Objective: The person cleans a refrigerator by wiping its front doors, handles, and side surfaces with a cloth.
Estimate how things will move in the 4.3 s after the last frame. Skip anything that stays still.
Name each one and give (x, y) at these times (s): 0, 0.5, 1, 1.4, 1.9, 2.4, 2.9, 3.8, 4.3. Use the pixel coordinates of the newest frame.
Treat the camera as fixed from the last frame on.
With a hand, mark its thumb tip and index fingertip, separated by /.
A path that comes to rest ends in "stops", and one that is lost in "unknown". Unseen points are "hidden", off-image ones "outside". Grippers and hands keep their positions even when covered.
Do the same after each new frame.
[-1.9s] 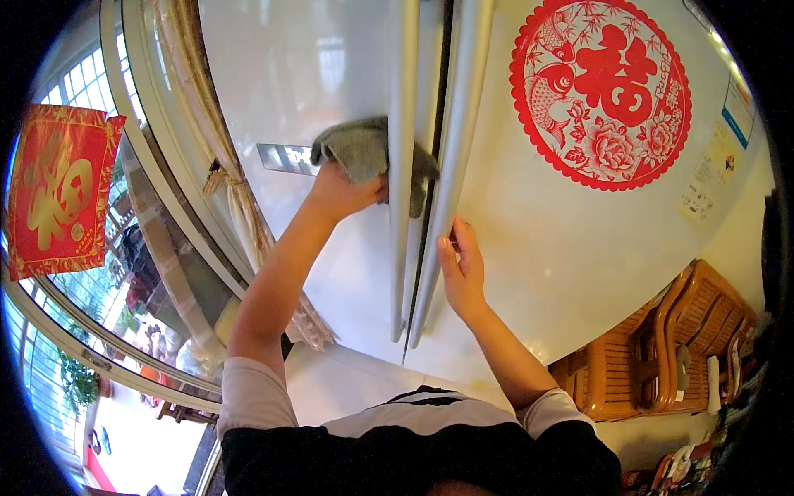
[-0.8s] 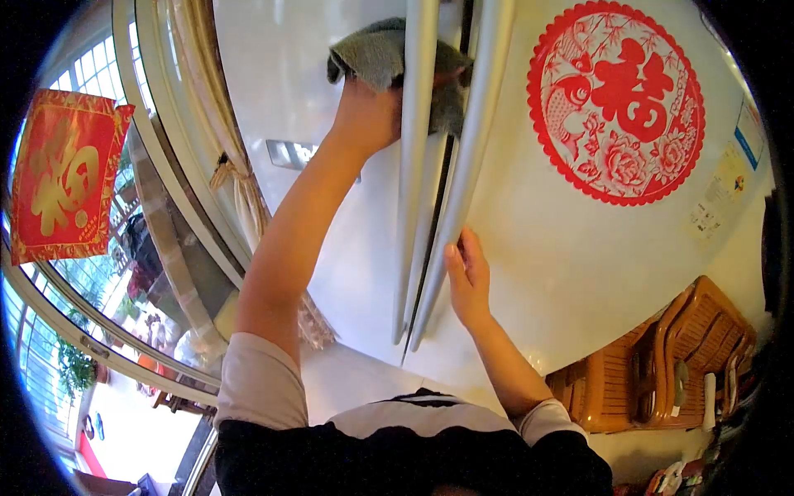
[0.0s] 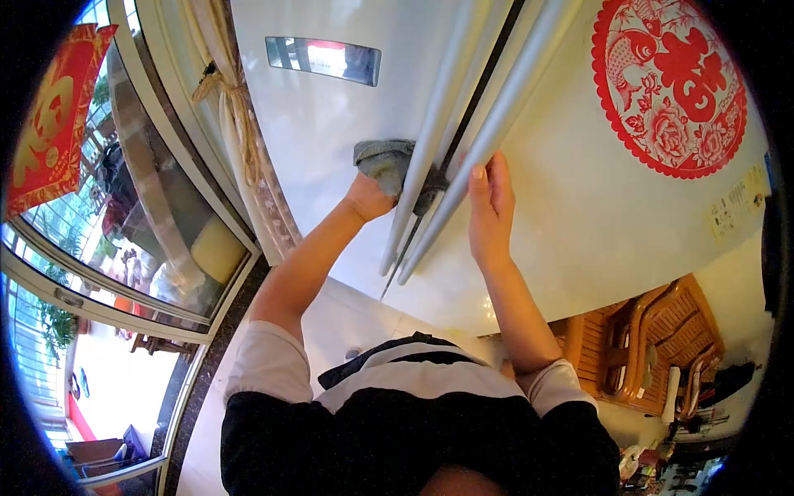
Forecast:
gray-green cleaning cloth: (395, 169) (383, 192) (368, 225) (379, 156) (368, 277) (423, 246) outside (448, 205) (590, 226)
left hand: (407, 187)/(416, 166) (399, 208)/(408, 196) (369, 244)/(381, 237) (410, 178)/(412, 164) (363, 273)/(362, 262) (424, 255)/(415, 229) (553, 26)/outside (447, 223)/(436, 179) (546, 238)/(575, 213)
right hand: (475, 166)/(479, 142) (479, 166)/(480, 141) (482, 164)/(475, 153) (482, 166)/(473, 155) (465, 202)/(466, 176) (454, 261)/(451, 241) (490, 236)/(486, 224) (511, 225)/(498, 198) (613, 248)/(596, 190)

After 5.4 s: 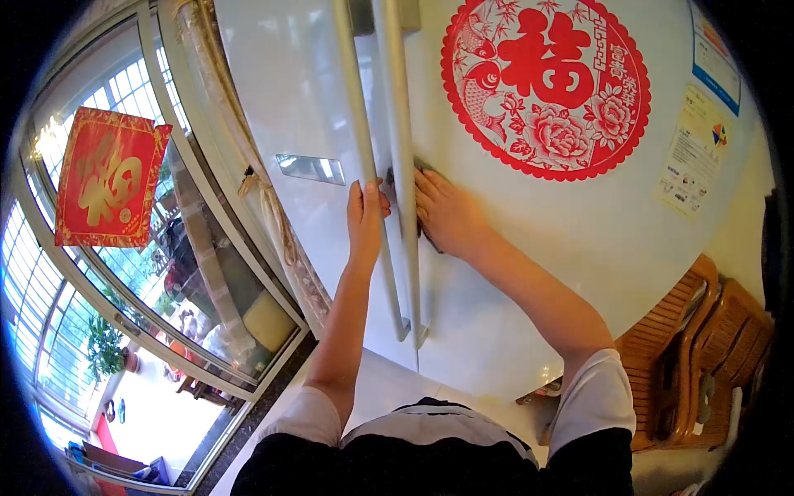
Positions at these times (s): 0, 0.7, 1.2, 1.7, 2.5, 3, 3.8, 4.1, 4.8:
gray-green cleaning cloth: (419, 186) (380, 121) (381, 126) (382, 125) (430, 260) (425, 269) (429, 291) (426, 301) (425, 329)
right hand: (422, 215)/(410, 192) (390, 131)/(365, 94) (390, 127)/(364, 96) (395, 138)/(362, 92) (441, 257)/(422, 237) (435, 275)/(420, 254) (438, 301)/(425, 281) (433, 309)/(422, 292) (431, 337)/(424, 329)

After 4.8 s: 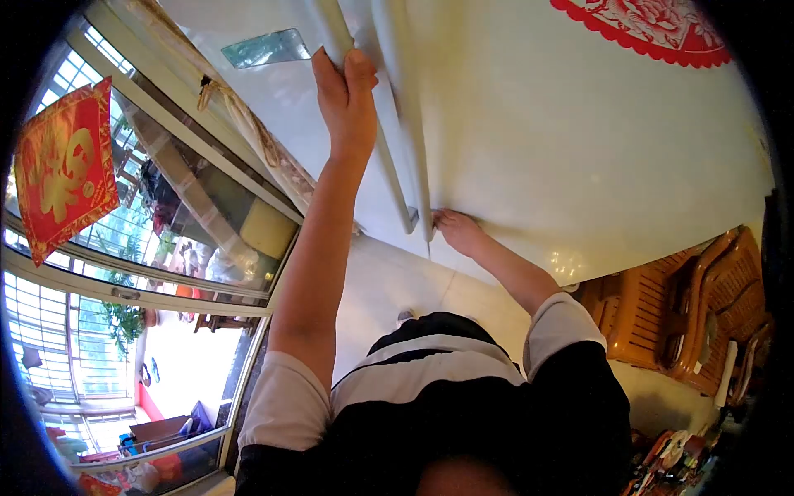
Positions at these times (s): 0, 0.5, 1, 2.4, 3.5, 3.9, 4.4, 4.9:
gray-green cleaning cloth: (437, 221) (481, 126) (569, 116) hidden hidden hidden hidden hidden
left hand: (350, 51)/(352, 43) (352, 54)/(353, 46) (352, 56)/(355, 42) (357, 65)/(347, 50) (371, 60)/(317, 31) outside outside (407, 1)/outside
right hand: (444, 231)/(435, 220) (498, 147)/(474, 107) (581, 145)/(585, 92) unknown

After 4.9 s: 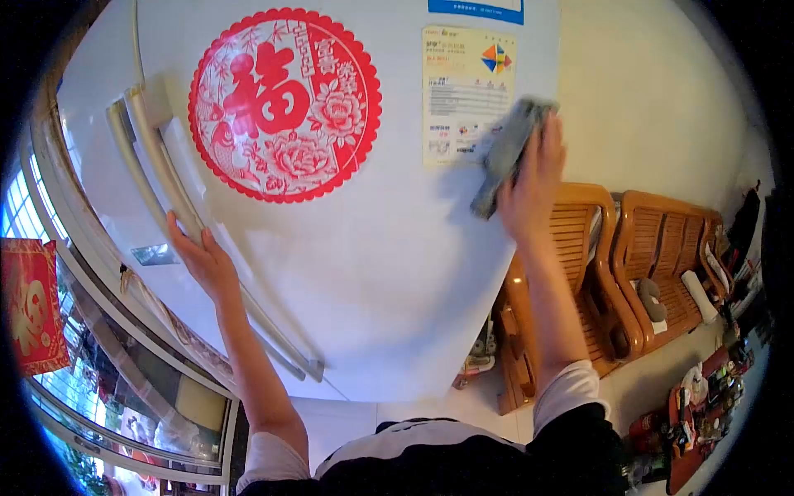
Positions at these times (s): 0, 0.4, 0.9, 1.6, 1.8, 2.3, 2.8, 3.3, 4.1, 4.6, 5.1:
gray-green cleaning cloth: (509, 155) (431, 220) (466, 226) (452, 223) (422, 220) (421, 222) (432, 221) (473, 215) (454, 221) (471, 216) (424, 223)
left hand: (203, 231)/(170, 214) (215, 254)/(180, 230) (341, 298)/(314, 256) (367, 288)/(320, 252) (367, 286)/(322, 251) (365, 286)/(321, 251) (362, 287)/(321, 252) (363, 289)/(323, 253) (359, 294)/(325, 256) stops
right hand: (509, 167)/(529, 121) (454, 232)/(442, 194) (467, 244)/(472, 204) (483, 231)/(468, 208) (451, 223)/(435, 203) (456, 222)/(435, 202) (468, 220)/(445, 203) (490, 220)/(474, 197) (480, 226)/(451, 208) (484, 228)/(467, 201) (450, 240)/(429, 210)

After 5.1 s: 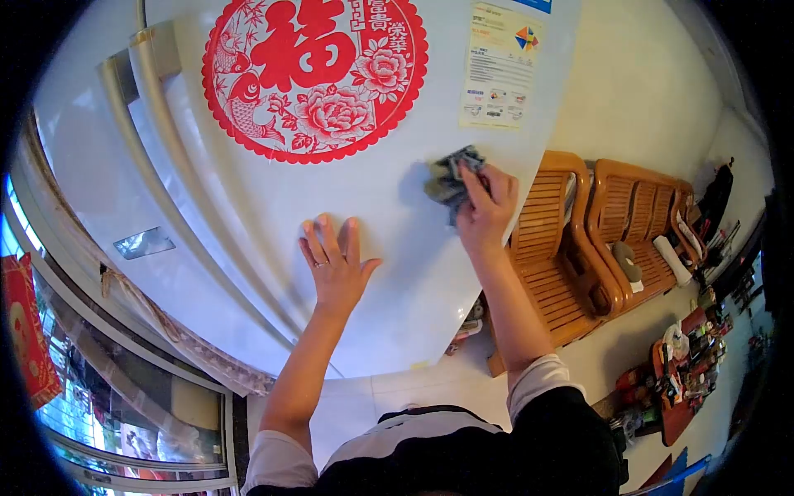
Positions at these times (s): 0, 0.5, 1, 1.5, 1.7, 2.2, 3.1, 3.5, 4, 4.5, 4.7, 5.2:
gray-green cleaning cloth: (452, 181) (420, 305) (369, 304) (483, 215) (514, 161) (461, 187) (300, 215) (321, 222) (295, 230) (289, 253) (342, 272) (309, 307)
left hand: (376, 259)/(349, 220) (405, 297)/(386, 258) (349, 288)/(359, 275) (489, 241)/(515, 218) (520, 203)/(541, 174) (481, 218)/(481, 188) (346, 203)/(308, 194) (365, 213)/(329, 200) (340, 217)/(297, 210) (340, 241)/(301, 236) (378, 264)/(345, 253) (329, 286)/(303, 293)
right hand: (474, 197)/(460, 168) (429, 287)/(425, 271) (444, 287)/(439, 280) (531, 209)/(511, 195) (522, 207)/(507, 197) (541, 194)/(514, 173) (521, 198)/(513, 183) (525, 195)/(513, 183) (515, 214)/(535, 189) (442, 212)/(423, 212) stops

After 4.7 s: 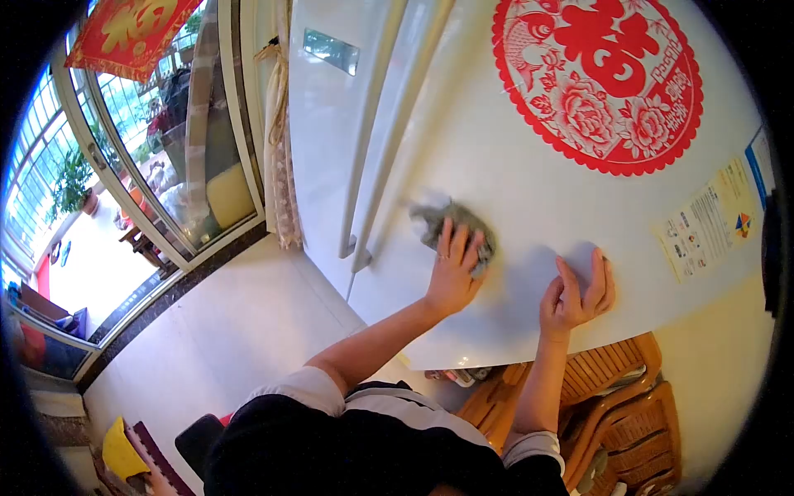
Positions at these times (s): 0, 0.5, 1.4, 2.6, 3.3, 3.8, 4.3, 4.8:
gray-green cleaning cloth: (454, 232) (398, 227) (405, 262) (377, 256) (446, 295) (429, 307) (451, 322) (493, 346)
left hand: (484, 257)/(473, 222) (430, 231)/(406, 213) (425, 264)/(401, 255) (388, 260)/(372, 253) (474, 312)/(449, 284) (435, 299)/(422, 298) (464, 310)/(443, 309) (523, 358)/(504, 339)
right hand: (571, 273)/(561, 258) (570, 275)/(558, 261) (561, 278)/(548, 275) (555, 272)/(546, 271) (554, 280)/(543, 279) (609, 337)/(600, 333) (599, 341)/(591, 340) (599, 329)/(589, 327)

